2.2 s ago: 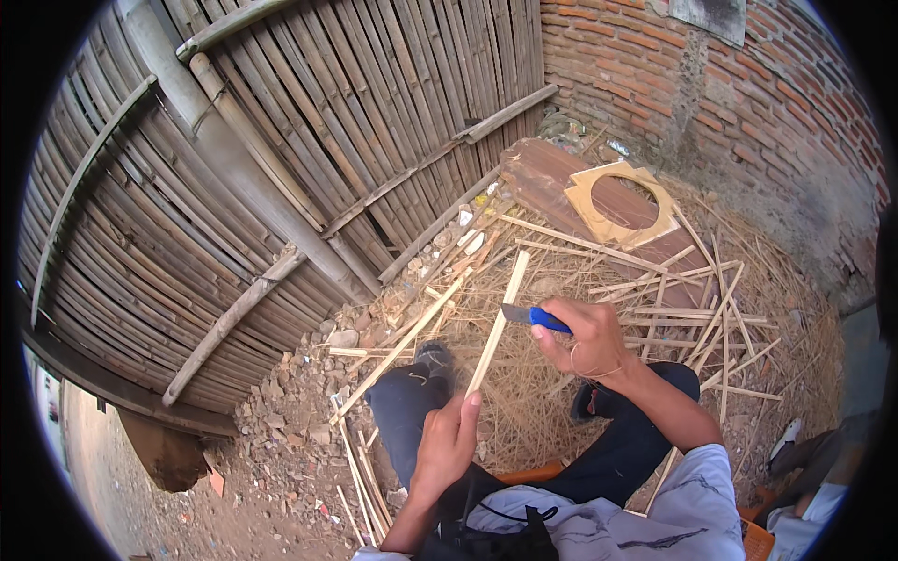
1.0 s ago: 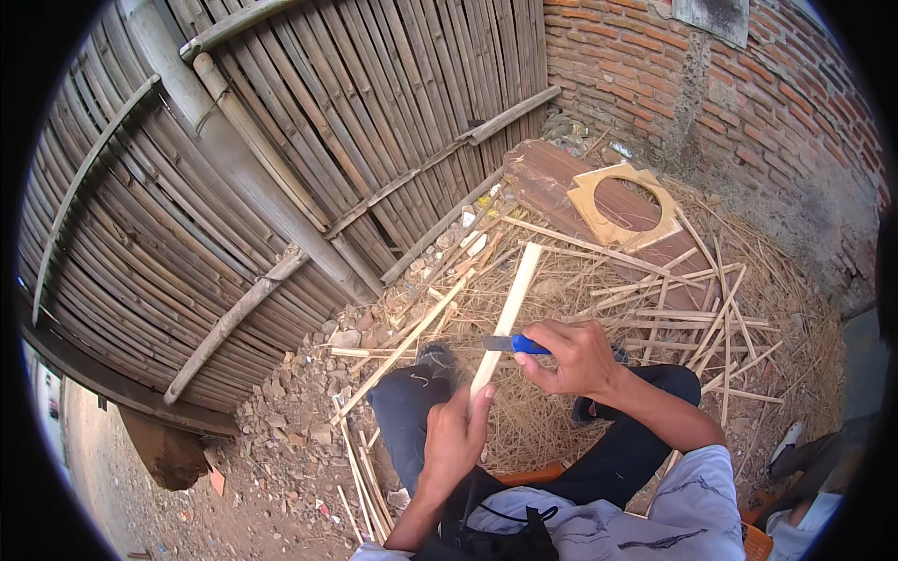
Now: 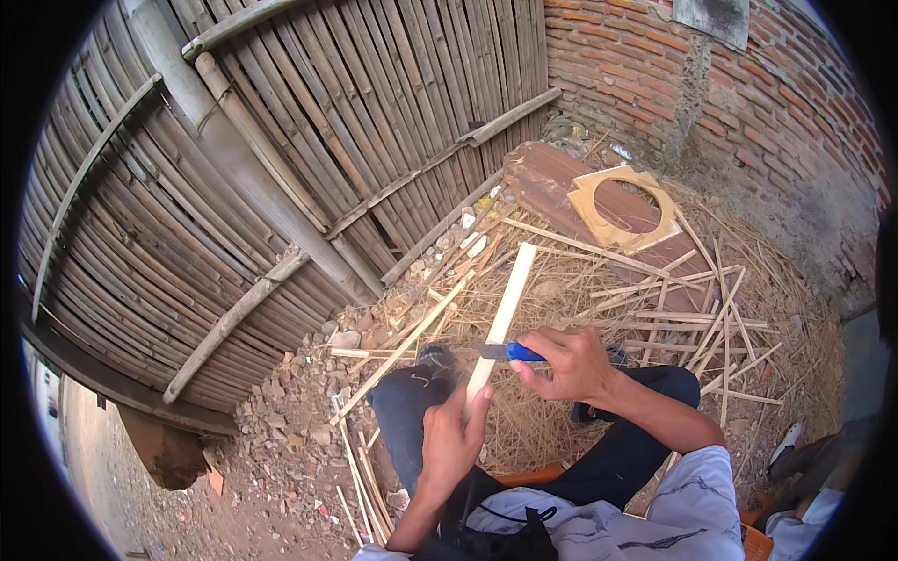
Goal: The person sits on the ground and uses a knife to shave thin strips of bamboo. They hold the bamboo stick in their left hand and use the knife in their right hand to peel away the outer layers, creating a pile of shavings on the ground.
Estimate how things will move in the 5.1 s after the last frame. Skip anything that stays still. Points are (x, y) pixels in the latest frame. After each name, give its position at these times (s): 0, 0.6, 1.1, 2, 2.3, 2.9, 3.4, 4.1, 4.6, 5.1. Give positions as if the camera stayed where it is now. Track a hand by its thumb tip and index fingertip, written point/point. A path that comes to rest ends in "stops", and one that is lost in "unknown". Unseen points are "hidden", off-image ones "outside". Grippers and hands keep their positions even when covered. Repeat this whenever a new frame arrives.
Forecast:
long pale bamboo strip: (491, 348) (492, 357) (484, 359) (492, 370) (488, 355) (491, 358) (478, 369) (493, 361) (495, 370) (489, 358)
blue utility knife: (516, 352) (536, 326) (544, 320) (596, 256) (548, 319) (518, 350) (588, 278) (517, 352) (590, 264) (521, 349)
left hand: (488, 392)/(481, 395) (486, 398)/(480, 399) (478, 402)/(474, 411) (480, 412)/(474, 415) (480, 403)/(474, 412) (486, 400)/(480, 397) (473, 412)/(467, 417) (488, 402)/(483, 401) (482, 413)/(475, 423) (479, 395)/(477, 407)
right hand: (516, 363)/(523, 349) (535, 339)/(543, 325) (541, 328)/(550, 315) (582, 269)/(590, 258) (543, 329)/(552, 313) (519, 364)/(527, 344) (574, 289)/(583, 279) (517, 364)/(527, 348) (586, 266)/(595, 256) (520, 359)/(530, 344)

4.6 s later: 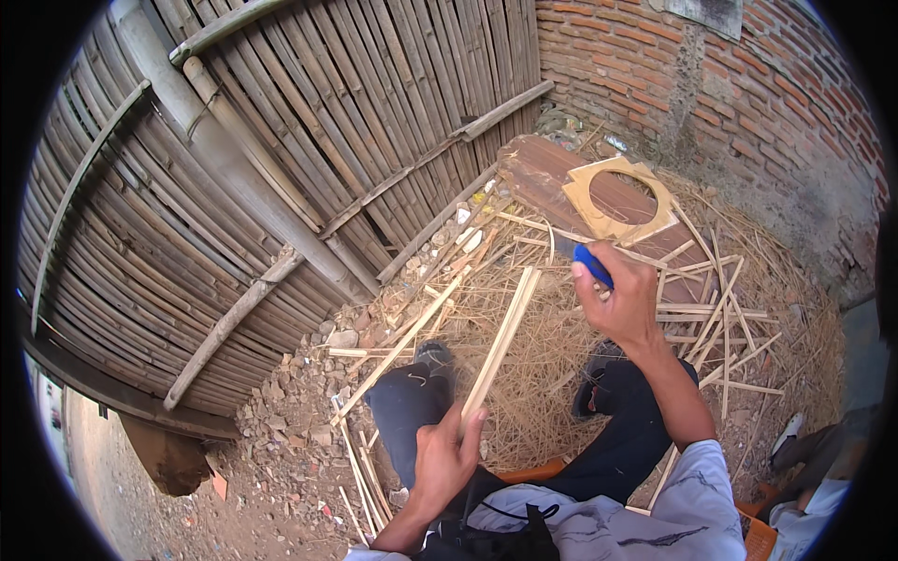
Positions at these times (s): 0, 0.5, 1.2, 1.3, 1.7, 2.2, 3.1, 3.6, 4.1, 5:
blue utility knife: (585, 258) (517, 346) (613, 243) (568, 287) (510, 351) (630, 225) (577, 261) (521, 336) (514, 348) (517, 352)
left hand: (479, 412)/(473, 422) (476, 394)/(474, 405) (472, 406)/(474, 422) (473, 402)/(476, 421) (481, 395)/(482, 398) (472, 409)/(473, 416) (478, 405)/(476, 411) (469, 391)/(481, 401) (480, 390)/(478, 371) (483, 393)/(476, 373)
right hand: (581, 260)/(590, 249) (516, 357)/(526, 341) (591, 259)/(598, 252) (560, 297)/(568, 286) (511, 363)/(520, 347) (606, 239)/(614, 234) (573, 271)/(580, 259) (522, 349)/(532, 336) (514, 362)/(524, 344) (516, 363)/(524, 346)

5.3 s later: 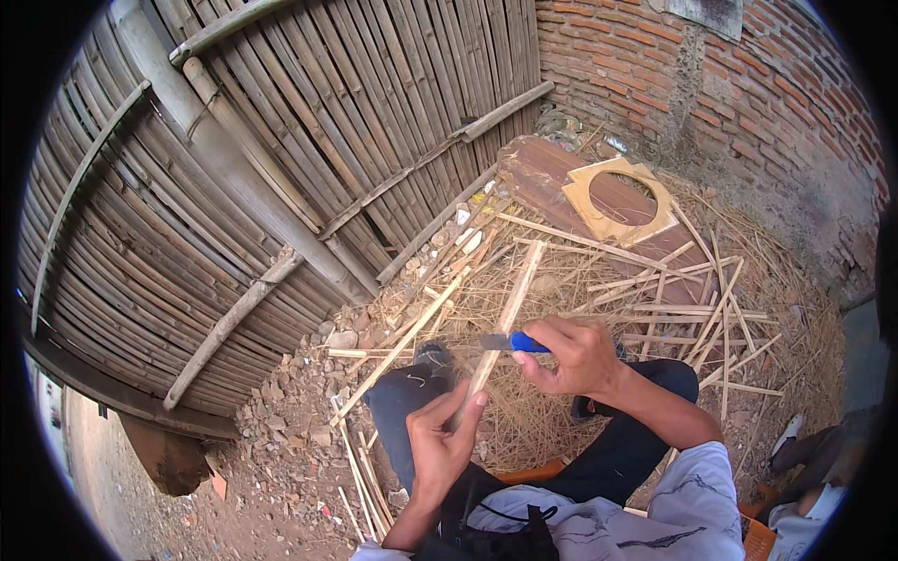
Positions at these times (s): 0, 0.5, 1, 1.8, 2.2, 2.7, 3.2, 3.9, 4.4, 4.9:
long pale bamboo strip: (488, 359) (488, 359) (491, 352) (489, 352) (491, 371) (494, 353) (497, 376) (489, 356) (460, 367) (417, 321)
blue utility knife: (519, 342) (513, 356) (507, 360) (507, 357) (603, 247) (511, 356) (607, 248) (518, 340) (568, 298) (565, 284)
left hand: (481, 396)/(472, 377) (478, 396)/(474, 376) (481, 392)/(475, 372) (480, 396)/(469, 375) (471, 414)/(462, 395) (478, 396)/(494, 391) (469, 420)/(489, 422) (475, 398)/(482, 389) (444, 380)/(473, 385) (405, 343)/(425, 345)
right hand: (524, 346)/(534, 331) (514, 366)/(524, 349) (509, 367)/(518, 350) (506, 370)/(517, 353) (589, 255)/(598, 247) (510, 367)/(519, 348) (595, 255)/(600, 249) (518, 350)/(525, 334) (566, 315)/(570, 293) (563, 300)/(565, 274)

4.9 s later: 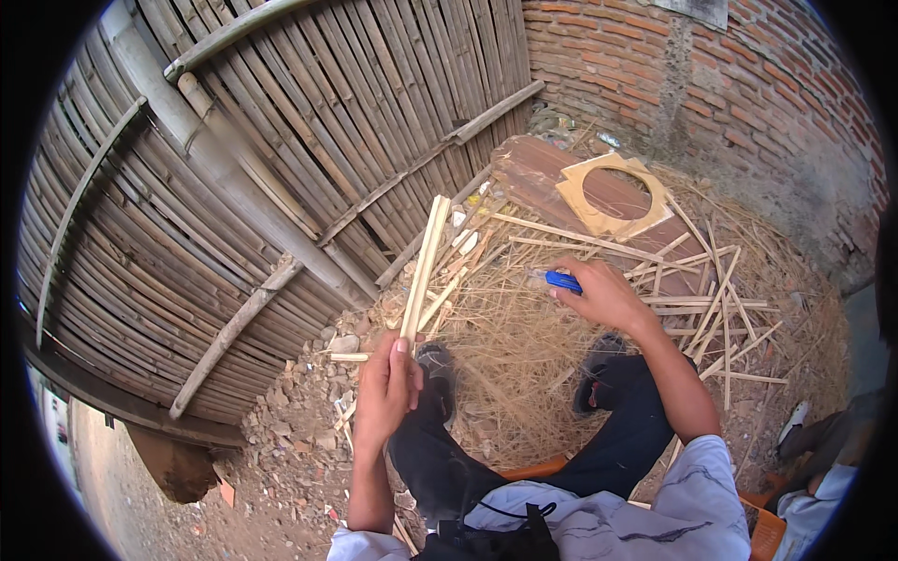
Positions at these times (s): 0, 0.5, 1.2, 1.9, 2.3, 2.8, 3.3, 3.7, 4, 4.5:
long pale bamboo strip: (411, 320) (257, 242) (475, 242) (554, 271) (548, 296) (547, 304) (528, 268) (525, 267) (523, 269) (523, 274)
blue utility knife: (557, 279) (553, 271) (617, 247) (683, 213) (642, 230) (602, 262) (554, 302) (523, 330) (520, 333) (537, 314)
left hand: (400, 341)/(420, 342) (149, 241)/(174, 201) (254, 303)/(305, 294) (410, 451)/(390, 420) (500, 390)/(467, 329) (519, 371)/(514, 345) (483, 353)/(499, 366) (482, 357)/(498, 372) (479, 363)/(495, 379) (473, 371)/(489, 392)
right hand: (555, 294)/(556, 269) (545, 282)/(551, 262) (614, 209)/(593, 210) (681, 182)/(665, 183) (631, 206)/(612, 212) (579, 253)/(558, 260) (545, 317)/(549, 294) (520, 346)/(528, 322) (518, 347)/(526, 322) (533, 323)/(541, 300)

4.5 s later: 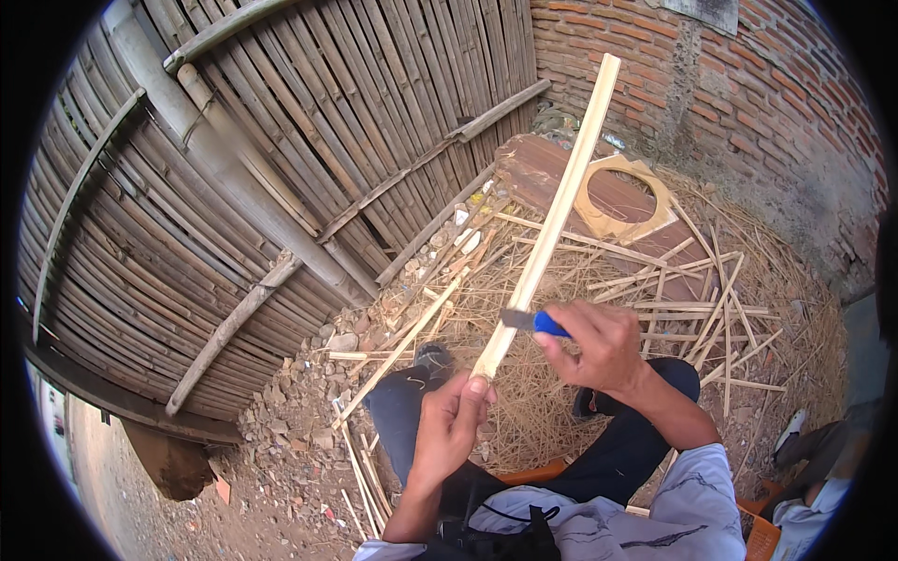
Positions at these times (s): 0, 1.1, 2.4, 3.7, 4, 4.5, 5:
long pale bamboo strip: (529, 280) (517, 283) (514, 280) (505, 279) (504, 281) (517, 311) (503, 289)
blue utility knife: (543, 323) (518, 347) (507, 359) (515, 344) (501, 360) (601, 231) (500, 363)
left hand: (476, 379)/(492, 400) (471, 383)/(481, 407) (490, 384)/(488, 386) (470, 390)/(478, 414) (475, 384)/(479, 396) (472, 409)/(472, 418) (482, 389)/(473, 397)
right hand: (539, 332)/(548, 309) (515, 360)/(523, 337) (504, 373)/(512, 349) (512, 358)/(517, 336) (498, 374)/(503, 351) (588, 240)/(596, 230) (499, 376)/(505, 355)

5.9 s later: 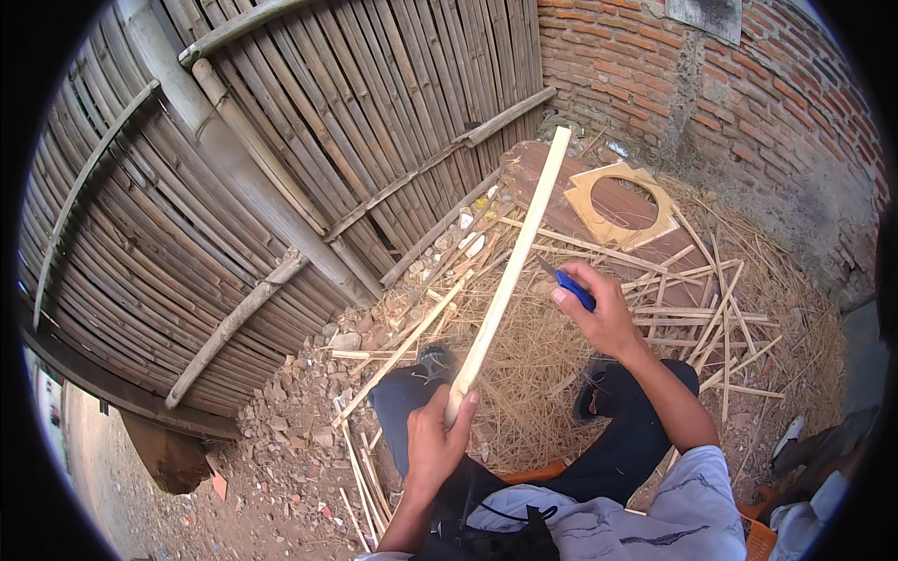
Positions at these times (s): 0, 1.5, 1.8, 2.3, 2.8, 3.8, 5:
long pale bamboo strip: (501, 302) (516, 287) (516, 306) (517, 292) (515, 292) (530, 306) (503, 282)
blue utility knife: (568, 283) (516, 337) (619, 227) (519, 335) (515, 334) (564, 289) (510, 353)
left hand: (473, 394)/(456, 413) (494, 384)/(476, 396) (487, 407)/(472, 415) (478, 383)/(486, 395) (476, 378)/(481, 391) (479, 388)/(489, 411) (504, 366)/(497, 362)
right hand: (554, 288)/(556, 282) (514, 352)/(522, 328) (611, 227)/(617, 222) (517, 350)/(523, 326) (514, 349)/(520, 325) (538, 301)/(533, 301) (510, 366)/(515, 342)

